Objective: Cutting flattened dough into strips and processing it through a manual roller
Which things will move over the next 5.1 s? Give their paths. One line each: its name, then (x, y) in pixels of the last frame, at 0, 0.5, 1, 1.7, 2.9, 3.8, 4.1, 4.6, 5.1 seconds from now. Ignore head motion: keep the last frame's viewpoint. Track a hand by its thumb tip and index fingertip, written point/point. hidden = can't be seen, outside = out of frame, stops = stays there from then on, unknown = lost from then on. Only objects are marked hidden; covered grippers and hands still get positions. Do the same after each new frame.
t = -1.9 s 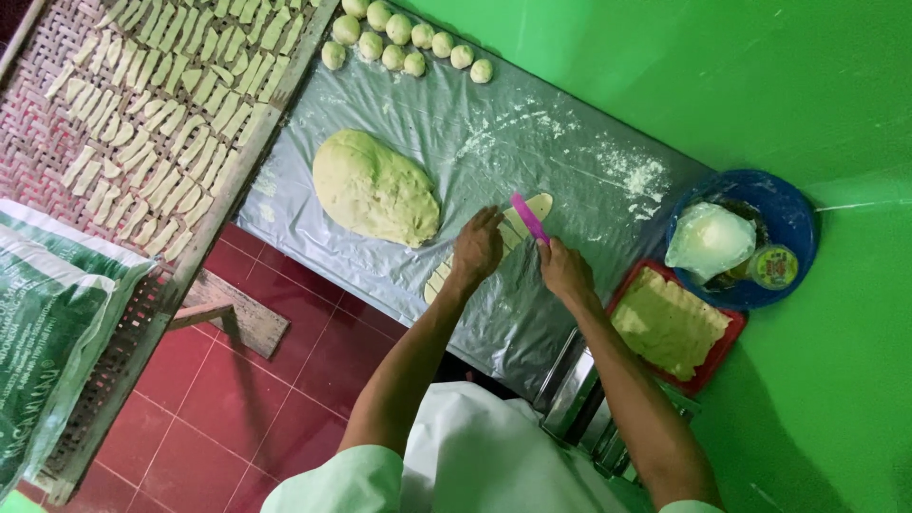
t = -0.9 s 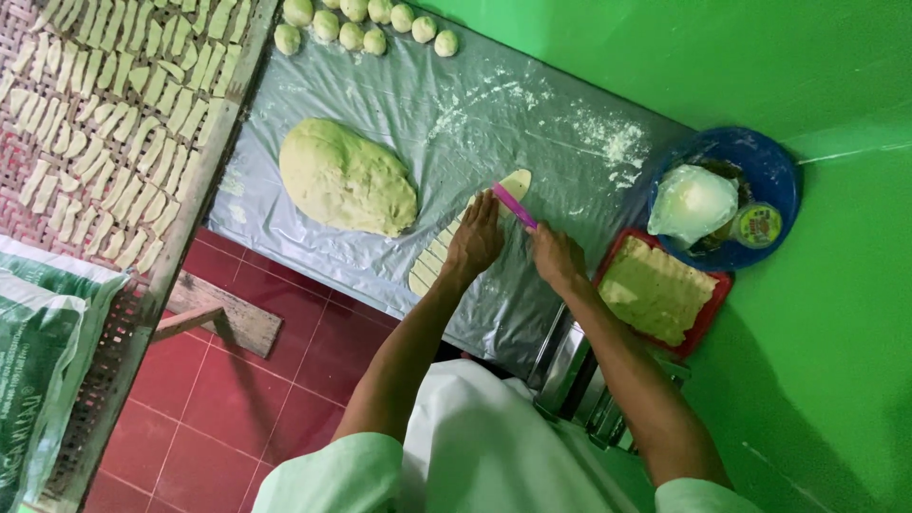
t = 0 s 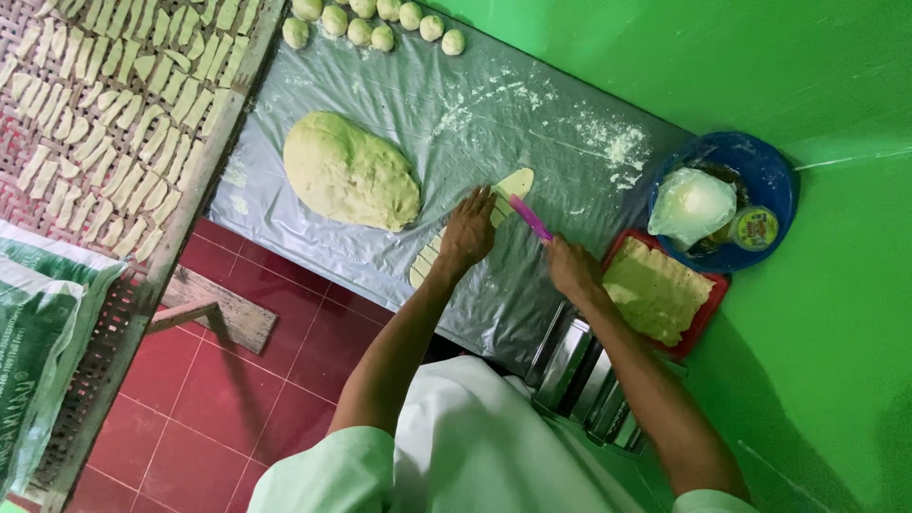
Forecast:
pink plastic spatula: (539, 228) (521, 209) (529, 213) (539, 213) (533, 203) (543, 222) (539, 204) (540, 219) (556, 238)
left hand: (487, 228)/(494, 195) (494, 224)/(495, 189) (492, 224)/(489, 191) (508, 239)/(516, 204) (515, 236)/(520, 199) (515, 236)/(515, 202) (498, 234)/(499, 211) (446, 288)/(445, 263) (392, 302)/(387, 288)
right hand: (546, 242)/(555, 256) (526, 219)/(536, 238) (536, 223)/(546, 242) (544, 227)/(555, 244) (536, 216)/(546, 232) (546, 237)/(555, 249) (544, 216)/(553, 230) (546, 231)/(562, 246) (557, 236)/(567, 265)

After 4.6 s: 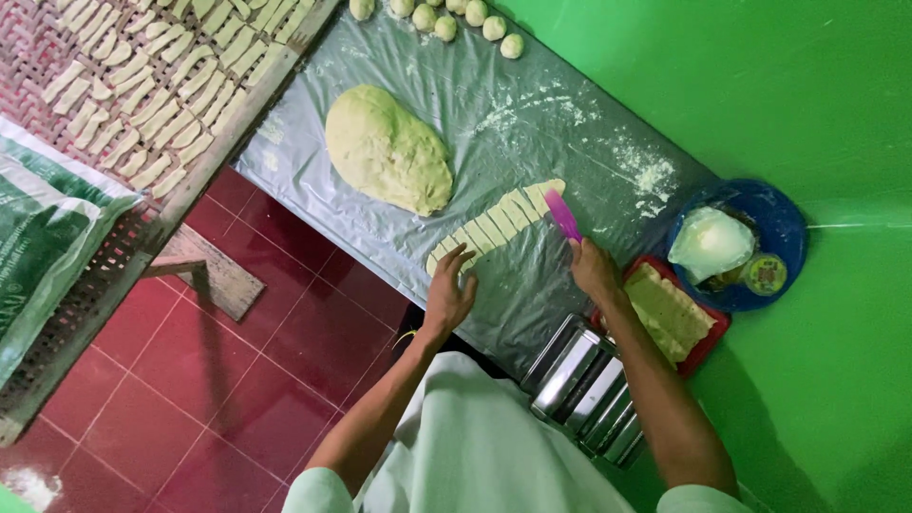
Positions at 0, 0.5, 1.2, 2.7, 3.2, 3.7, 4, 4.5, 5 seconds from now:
pink plastic spatula: (570, 228) (570, 254) (540, 220) (493, 224) stops
small rounded dough end piece: (432, 266) (432, 266) (432, 266) (426, 280) (391, 271) (392, 259) (392, 251) (393, 237) (370, 231)
dough strip: (442, 255) (442, 255) (442, 255) (442, 255) (442, 255) (404, 265) (366, 247) (347, 265) (320, 259)
left hand: (472, 278)/(475, 254) (413, 285)/(409, 271) (424, 310)/(404, 276) (408, 273)/(406, 269) (367, 252)/(369, 246) (375, 254)/(384, 252) (391, 261)/(403, 268) (299, 202)/(361, 215) (278, 199)/(342, 211)
right hand: (571, 241)/(582, 259) (580, 248)/(584, 278) (562, 223)/(565, 227) (461, 294)/(469, 291) (442, 292)/(446, 296) (408, 268)/(414, 264) (373, 248)/(377, 242) (361, 282)/(372, 279) (446, 279)/(450, 287)

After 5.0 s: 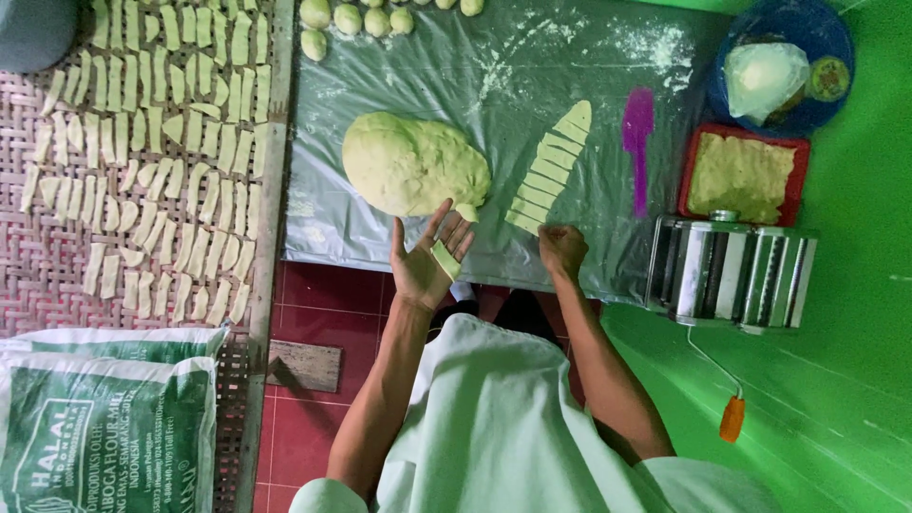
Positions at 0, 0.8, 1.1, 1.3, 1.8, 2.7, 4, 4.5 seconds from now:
small rounded dough end piece: (466, 212) (458, 234) (462, 236) (464, 242) (383, 221) (204, 222) (141, 209) (106, 222)
dough strip: (445, 259) (445, 282) (453, 285) (452, 286) (378, 273) (224, 264) (144, 242) (113, 253)
dough strip: (523, 222) (527, 207) (517, 206) (466, 237) (312, 241) (3, 271) (83, 229) (38, 247)
left hand: (392, 217)/(449, 202) (398, 246)/(442, 227) (412, 250)/(448, 230) (434, 248)/(452, 231) (354, 231)/(367, 219) (171, 241)/(181, 227) (109, 228)/(127, 217) (81, 250)/(91, 237)
right hand: (543, 228)/(548, 234) (553, 204)/(562, 203) (531, 190)/(545, 180) (490, 198)/(492, 182) (349, 197)/(340, 179) (94, 227)/(82, 218) (137, 207)/(127, 200) (96, 194)/(96, 191)

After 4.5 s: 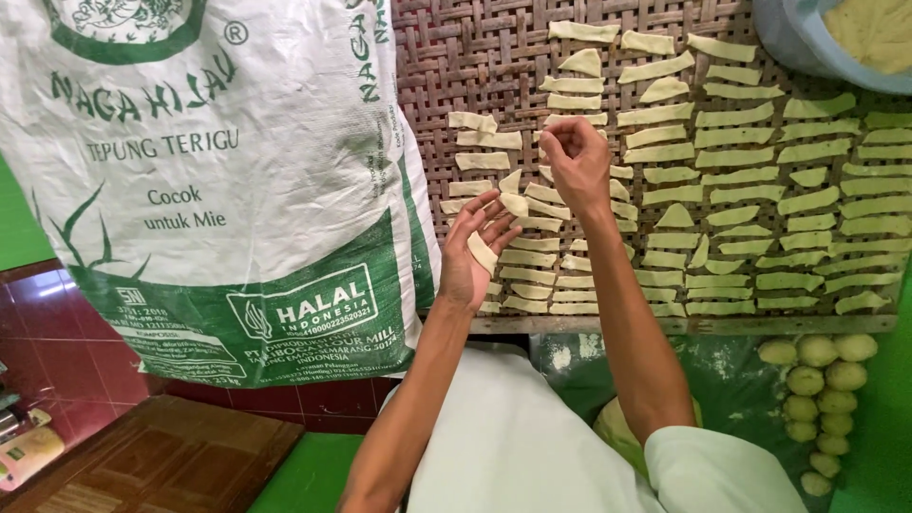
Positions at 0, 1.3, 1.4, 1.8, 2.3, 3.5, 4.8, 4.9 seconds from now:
small rounded dough end piece: (514, 204) (504, 208) (504, 208) (501, 206) (500, 192) (523, 118) hidden hidden
dough strip: (482, 254) (470, 253) (468, 252) (467, 252) (467, 243) (473, 159) (490, 110) (485, 98)
dough strip: (472, 121) (482, 106) (481, 106) (482, 110) (487, 147) stops
left hand: (480, 211)/(494, 191) (482, 224)/(496, 199) (480, 223)/(494, 199) (477, 218)/(491, 194) (472, 207)/(484, 180) (478, 107)/(484, 98) (487, 115)/(462, 79) (479, 103)/(460, 67)
right hand: (544, 137)/(547, 131) (514, 112)/(510, 101) (513, 109)/(509, 99) (523, 117)/(518, 112) (530, 132)/(525, 135) (531, 132)/(539, 122) (526, 120)/(528, 113) (520, 106)/(523, 101)

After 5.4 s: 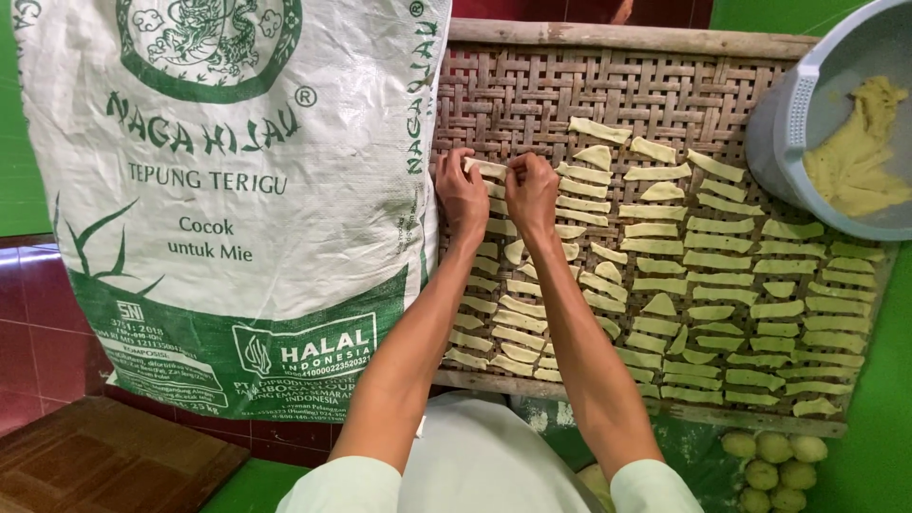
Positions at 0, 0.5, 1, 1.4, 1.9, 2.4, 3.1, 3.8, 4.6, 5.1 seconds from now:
dough strip: (486, 168) (490, 178) (492, 204) stops
left hand: (473, 170)/(471, 157) (472, 180)/(474, 167) (540, 335)/(534, 316) (504, 441)/(504, 418) (476, 471)/(477, 456) outside outside outside outside outside
right hand: (511, 172)/(511, 168) (516, 189)/(521, 180) (560, 344)/(562, 337) (514, 435)/(511, 427) (475, 472)/(472, 462) outside outside outside outside outside

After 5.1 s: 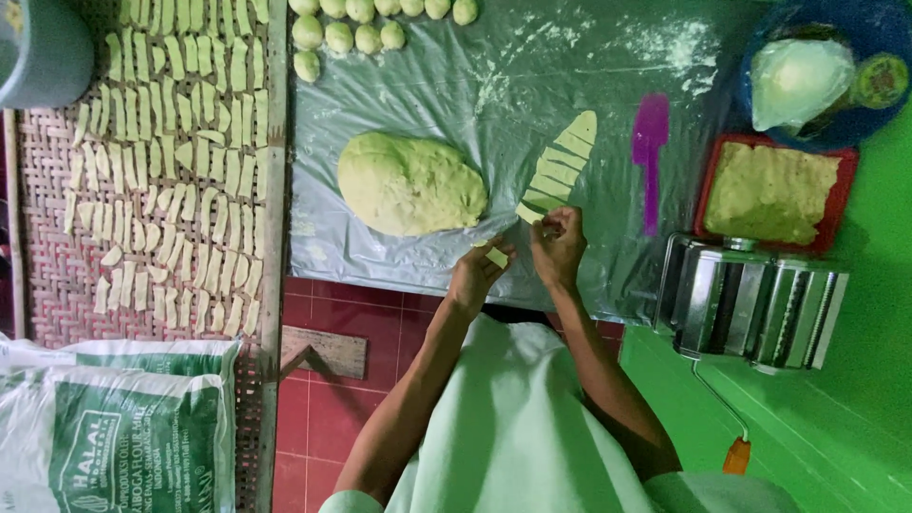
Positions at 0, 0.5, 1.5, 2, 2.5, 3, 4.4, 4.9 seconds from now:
dough strip: (497, 258) (470, 233) (452, 222) (451, 213) (399, 223) (128, 315) (38, 279) (9, 176)
dough strip: (530, 214) (482, 269) (489, 268) (486, 264) (459, 273) (346, 284) (278, 248) hidden
dough strip: (543, 201) (543, 201) (543, 201) (541, 197) (521, 199) (270, 258) (224, 227) (217, 172)
left hand: (488, 242)/(502, 237) (447, 230)/(483, 219) (434, 235)/(470, 208) (436, 229)/(469, 207) (404, 243)/(435, 216) (306, 268)/(309, 240) (251, 236)/(243, 229) (242, 186)/(241, 189)
right hand: (540, 225)/(553, 213) (497, 261)/(492, 252) (556, 211)/(564, 211) (561, 205)/(565, 207) (539, 191)/(545, 184) (313, 245)/(305, 229) (269, 208)/(265, 197) (278, 164)/(273, 157)

